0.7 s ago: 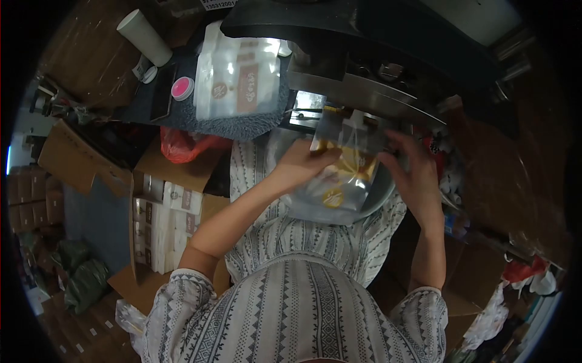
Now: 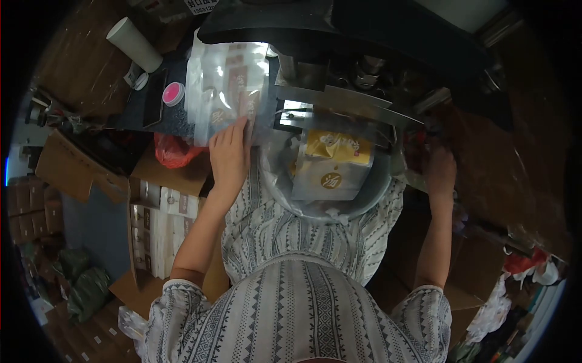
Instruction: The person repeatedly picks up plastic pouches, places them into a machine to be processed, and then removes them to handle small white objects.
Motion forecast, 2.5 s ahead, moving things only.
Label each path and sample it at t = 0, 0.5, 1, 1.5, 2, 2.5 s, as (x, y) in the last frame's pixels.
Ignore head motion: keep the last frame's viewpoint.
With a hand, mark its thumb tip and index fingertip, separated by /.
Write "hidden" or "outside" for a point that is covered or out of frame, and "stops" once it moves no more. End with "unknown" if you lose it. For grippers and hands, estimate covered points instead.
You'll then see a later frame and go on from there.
clear plastic pouch with yellow print: (229, 95) (289, 165) (332, 167) (331, 162) hidden hidden
clear plastic pouch with yellow print: hidden (226, 80) (226, 80) (227, 107) (322, 174) (331, 161)
small white plastic spout: hidden hidden hidden (410, 146) (342, 134) hidden
left hand: (250, 141)/(246, 120) (286, 178)/(289, 170) (318, 137)/(318, 137) (235, 148)/(236, 137) (313, 168)/(313, 165) (263, 120)/(242, 95)
right hand: (426, 153)/(430, 143) (333, 174)/(328, 152) (419, 132)/(428, 120) (409, 153)/(411, 145) (358, 149)/(363, 125) (422, 156)/(420, 146)

